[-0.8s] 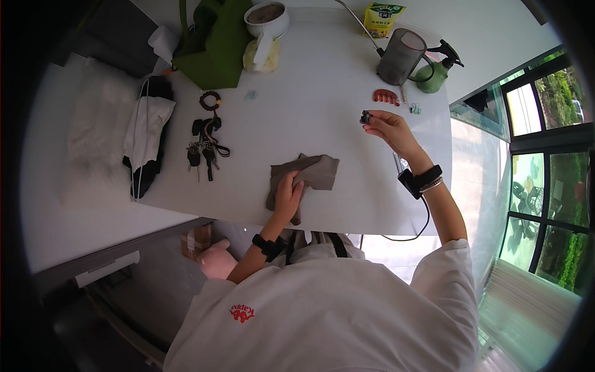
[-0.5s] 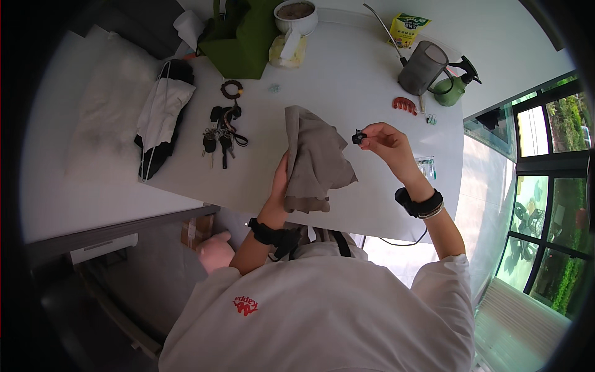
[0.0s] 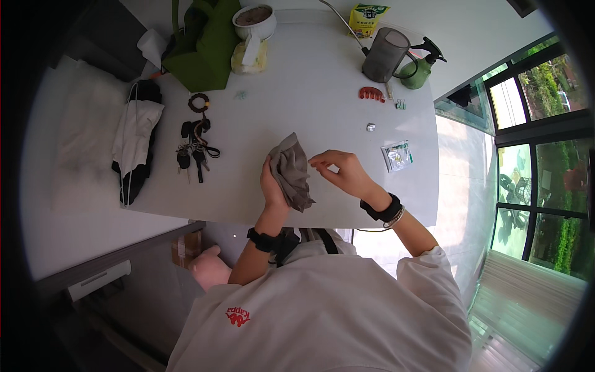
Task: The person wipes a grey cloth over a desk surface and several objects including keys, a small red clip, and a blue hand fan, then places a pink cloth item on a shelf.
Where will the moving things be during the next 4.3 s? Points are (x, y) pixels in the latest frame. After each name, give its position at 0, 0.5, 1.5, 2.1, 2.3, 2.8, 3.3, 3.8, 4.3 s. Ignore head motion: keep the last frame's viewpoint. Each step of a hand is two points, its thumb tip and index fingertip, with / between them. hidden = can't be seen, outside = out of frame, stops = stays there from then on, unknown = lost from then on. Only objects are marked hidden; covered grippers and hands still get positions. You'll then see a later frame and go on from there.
grey cloth: (292, 170) (296, 176) (281, 140) (272, 136) (277, 160) (293, 143) (298, 152) (294, 161) (306, 168)
red claw hair clip: (372, 94) (372, 94) (352, 110) (329, 154) (312, 159) (304, 163) (295, 167) (285, 184) (317, 188)
left hand: (266, 154)/(284, 147) (276, 158)/(291, 153) (279, 148)/(275, 142) (243, 131)/(260, 126) (251, 145)/(276, 139) (272, 154)/(281, 135) (259, 157)/(297, 148) (253, 146)/(286, 143) (288, 158)/(307, 160)
right hand: (324, 165)/(317, 153) (366, 130)/(367, 123) (353, 110)/(356, 111) (341, 149)/(334, 142) (324, 157)/(318, 146) (288, 181)/(291, 163) (297, 173)/(299, 154) (307, 223)/(299, 212) (310, 195)/(316, 179)

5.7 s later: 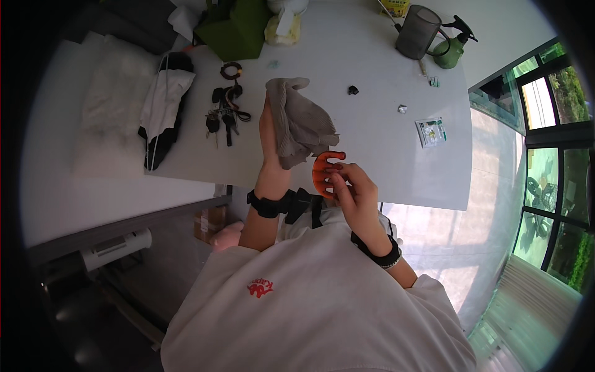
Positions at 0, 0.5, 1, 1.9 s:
grey cloth: (299, 123) (337, 149) (295, 139) (298, 150)
red claw hair clip: (325, 173) (321, 180) (317, 186) (320, 185)
left hand: (278, 93)/(301, 93) (315, 133)/(323, 138) (263, 123)/(283, 117) (309, 165)/(296, 153)
right hand: (333, 175)/(332, 168) (321, 179)/(322, 173) (317, 189)/(318, 181) (319, 177)/(317, 173)

